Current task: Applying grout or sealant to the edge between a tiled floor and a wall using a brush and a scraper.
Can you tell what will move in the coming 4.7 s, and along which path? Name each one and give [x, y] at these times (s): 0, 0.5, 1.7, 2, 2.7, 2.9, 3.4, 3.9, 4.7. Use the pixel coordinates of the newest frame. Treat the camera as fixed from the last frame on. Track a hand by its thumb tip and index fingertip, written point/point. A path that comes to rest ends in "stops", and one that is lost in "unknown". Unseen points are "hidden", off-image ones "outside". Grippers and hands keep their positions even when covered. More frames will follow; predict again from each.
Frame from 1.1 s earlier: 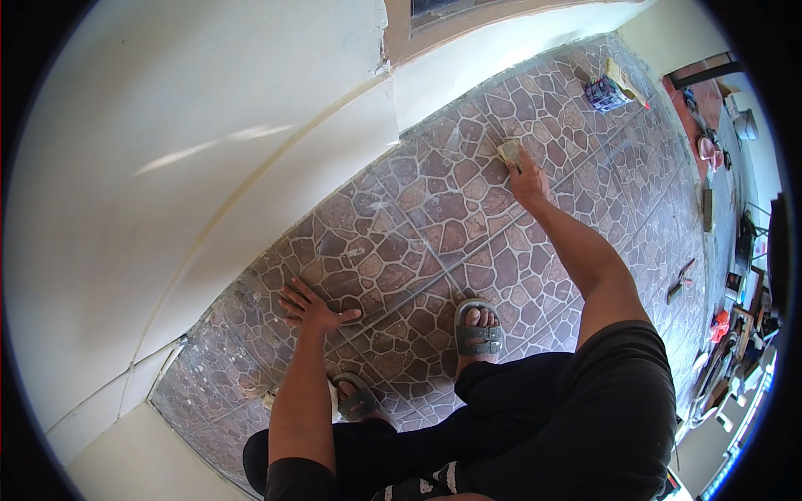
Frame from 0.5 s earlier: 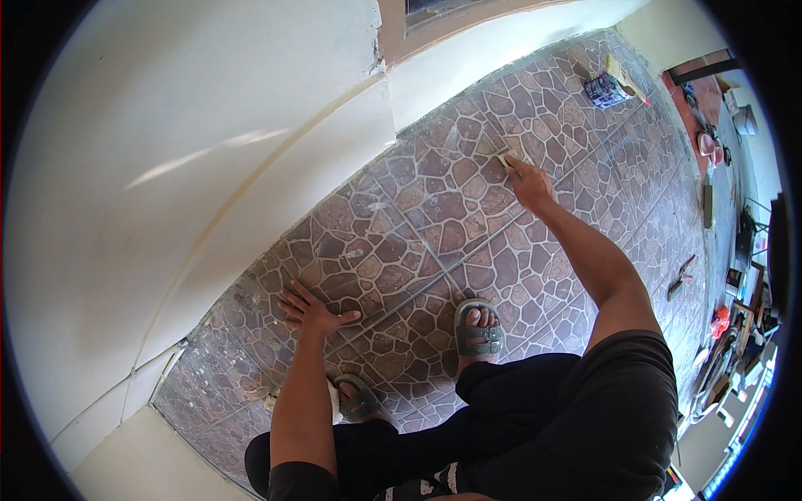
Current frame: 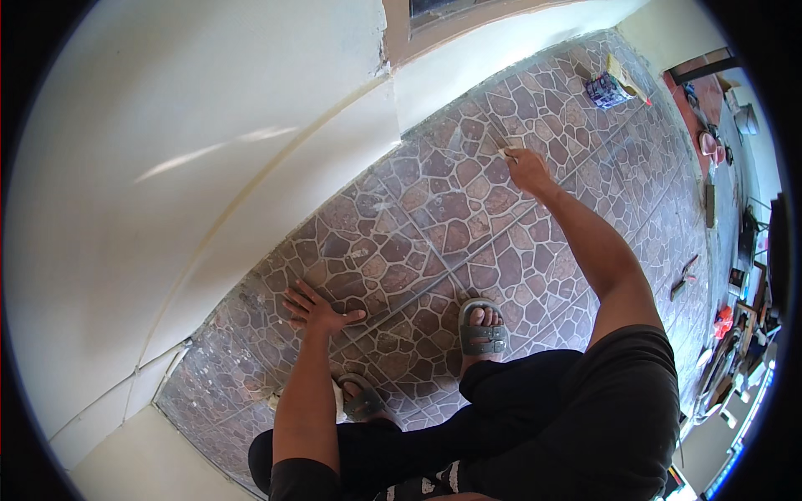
small hand scraper: [508, 155] [536, 163] [545, 167] [540, 167] [552, 156] [563, 159] [426, 214] [380, 226] [398, 224]
cream cloth rag: [306, 400] [306, 400] [306, 400] [306, 400] [306, 400] [306, 400] [306, 400] [282, 411] [320, 417]
right hand: [507, 158]/[506, 149] [531, 170]/[531, 162] [546, 171]/[544, 160] [540, 169]/[541, 159] [551, 160]/[552, 155] [556, 160]/[556, 156] [433, 223]/[415, 209] [389, 230]/[367, 219] [405, 232]/[383, 215]

